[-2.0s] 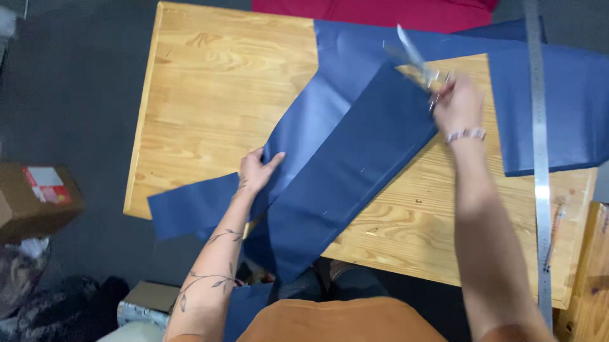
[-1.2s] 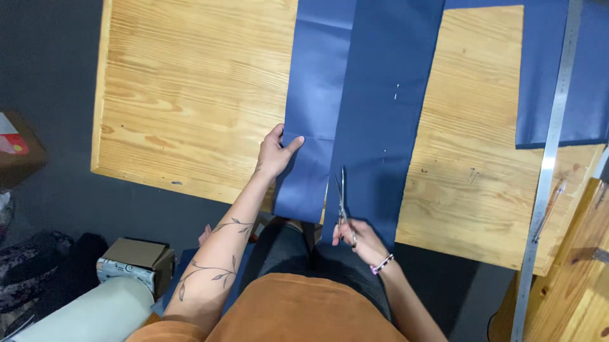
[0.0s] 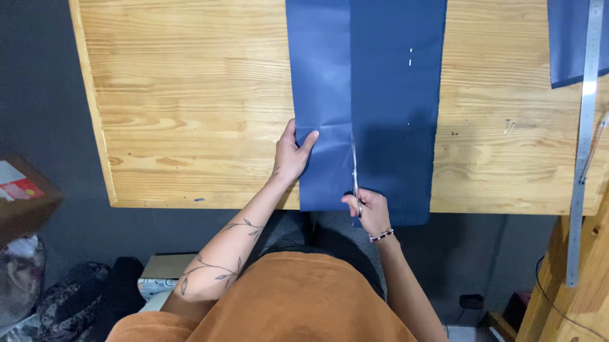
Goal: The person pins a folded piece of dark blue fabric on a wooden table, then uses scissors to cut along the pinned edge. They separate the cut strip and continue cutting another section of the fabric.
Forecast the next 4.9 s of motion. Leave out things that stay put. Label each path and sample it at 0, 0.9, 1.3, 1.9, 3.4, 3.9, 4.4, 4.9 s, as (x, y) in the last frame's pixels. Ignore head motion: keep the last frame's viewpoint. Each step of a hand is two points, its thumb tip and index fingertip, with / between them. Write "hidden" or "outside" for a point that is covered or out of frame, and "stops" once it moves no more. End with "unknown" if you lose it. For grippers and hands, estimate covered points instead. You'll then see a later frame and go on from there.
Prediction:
metal scissors: (356, 182) (357, 172) (358, 164) (356, 163) (355, 150) (356, 148) (358, 153) (357, 147)
shiny blue fabric strip: (322, 100) (323, 94) (324, 97) (321, 98) (320, 84) (321, 86) (324, 87) (318, 88)
left hand: (316, 131)/(309, 126) (323, 139)/(314, 128) (323, 140)/(315, 128) (313, 119)/(306, 111) (313, 127)/(307, 125) (312, 128)/(308, 127) (312, 128)/(311, 111) (310, 143)/(308, 135)
right hand: (340, 195)/(350, 212) (343, 189)/(353, 206) (345, 177)/(354, 196) (345, 176)/(350, 194) (340, 162)/(351, 182) (342, 159)/(353, 180) (340, 164)/(353, 183) (346, 163)/(352, 179)

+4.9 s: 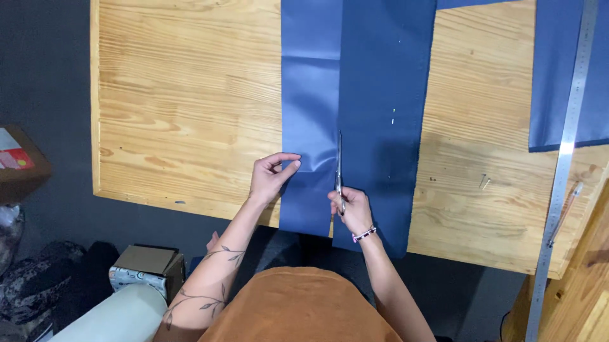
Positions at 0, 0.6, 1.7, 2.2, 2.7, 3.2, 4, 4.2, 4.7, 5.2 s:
metal scissors: (339, 177) (339, 171) (335, 151) (333, 144) (333, 129) (332, 118) (337, 115) (334, 98) (333, 98) (341, 102)
left hand: (296, 166)/(295, 157) (296, 172)/(296, 164) (293, 180)/(294, 172) (293, 181)/(294, 173) (293, 183)/(294, 174) (294, 182)/(295, 171) (289, 67)/(285, 50) (286, 73)/(281, 58) (283, 71)/(278, 56) outside
right hand: (327, 190)/(330, 206) (326, 183)/(333, 204) (320, 162)/(329, 185) (317, 153)/(328, 178) (317, 140)/(328, 166) (319, 131)/(329, 155) (331, 123)/(332, 148) (323, 110)/(329, 132) (316, 109)/(328, 134) (330, 121)/(334, 134)

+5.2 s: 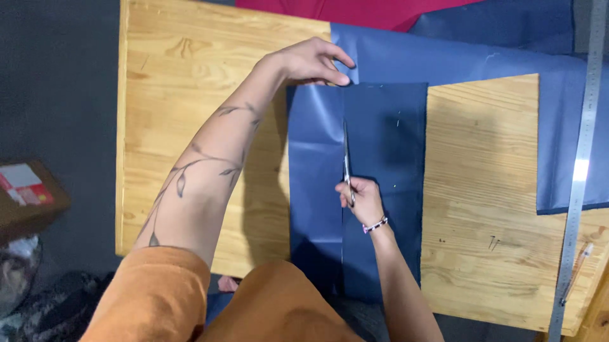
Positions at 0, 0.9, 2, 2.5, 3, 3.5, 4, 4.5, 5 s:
metal scissors: (347, 168) (347, 156) (350, 143) (350, 137) (350, 135) (416, 167) (375, 209) (360, 232) (389, 232)
shiny blue fabric strip: (316, 182) (317, 176) (319, 175) (319, 174) (318, 174) (314, 172) (273, 183) (241, 151) (216, 147)
left hand: (348, 83)/(353, 70) (349, 89)/(370, 94) (344, 88)/(371, 93) (335, 89)/(369, 95) (334, 89)/(367, 93) (315, 95)/(327, 73) (282, 226)/(272, 161) (275, 168)/(278, 147) (289, 207)/(261, 153)
right hand: (337, 186)/(341, 198) (333, 174)/(336, 187) (335, 164)/(339, 179) (335, 158)/(340, 174) (335, 155)/(339, 169) (383, 182)/(383, 191) (348, 220)/(362, 221) (338, 239)/(355, 241) (363, 234)/(376, 238)

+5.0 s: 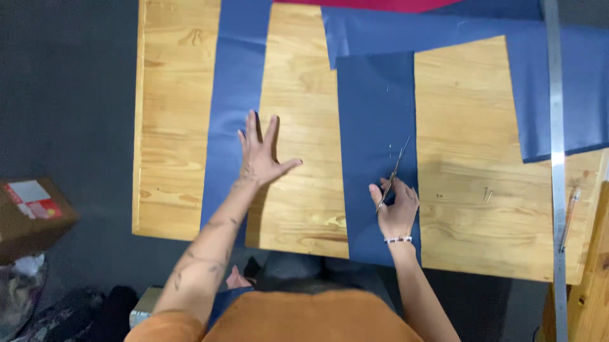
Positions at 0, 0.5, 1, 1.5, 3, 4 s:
metal scissors: (394, 176) (380, 181) (369, 164) stops
shiny blue fabric strip: (235, 109) (236, 115) (234, 125) (179, 59) (236, 151) (482, 302)
left hand: (302, 164)/(274, 115) (251, 142)/(253, 88) (213, 140)/(208, 135) (123, 116)/(133, 134) (229, 162)/(213, 160) outside/(522, 320)
right hand: (371, 185)/(383, 190) (360, 195)/(368, 193) (372, 188)/(380, 189) (369, 189)/(376, 187) (244, 152)/(262, 147) outside

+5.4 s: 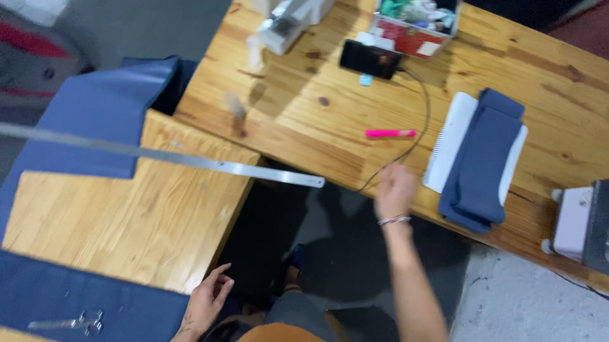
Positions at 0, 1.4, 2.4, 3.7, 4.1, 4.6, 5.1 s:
metal scissors: (74, 324) (66, 330) outside (202, 328) (193, 331) stops
folded, pinned dark blue fabric: (86, 306) (52, 315) (84, 319) (142, 301) (138, 304) (143, 302) (145, 303)
left hand: (231, 282)/(231, 265) outside outside (189, 314)/(193, 316) (182, 316)/(186, 317) (192, 316)/(197, 318) (195, 317)/(200, 317)
right hand: (387, 179)/(381, 178) (91, 321)/(94, 316) outside outside/(231, 338) outside/(226, 341) outside/(228, 340) outside/(230, 341)

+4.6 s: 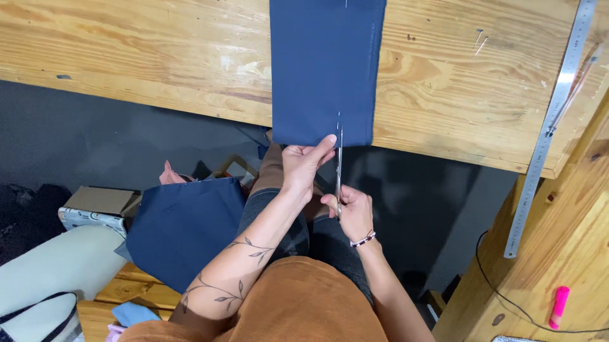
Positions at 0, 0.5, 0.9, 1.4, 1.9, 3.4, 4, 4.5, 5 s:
metal scissors: (339, 175) (340, 174) (340, 171) (344, 167) (349, 158) (347, 168) (348, 173) (349, 166) (349, 167)
folded, pinned dark blue fabric: (325, 57) (328, 63) (329, 69) (332, 68) (335, 73) (334, 71) (335, 75) (334, 81) (333, 82)
left hand: (332, 142)/(326, 144) (335, 150)/(329, 150) (334, 157)/(328, 157) (340, 163)/(334, 167) (343, 173)/(336, 174) (317, 129)/(310, 126) (318, 131)/(311, 127) (316, 145)/(312, 144) (315, 146)/(312, 144)
right hand: (319, 193)/(332, 211) (320, 193)/(332, 213) (319, 189)/(331, 212) (325, 185)/(333, 208) (330, 179)/(338, 200) (331, 188)/(334, 201) (328, 188)/(339, 212) (332, 180)/(339, 202) (329, 184)/(342, 205)

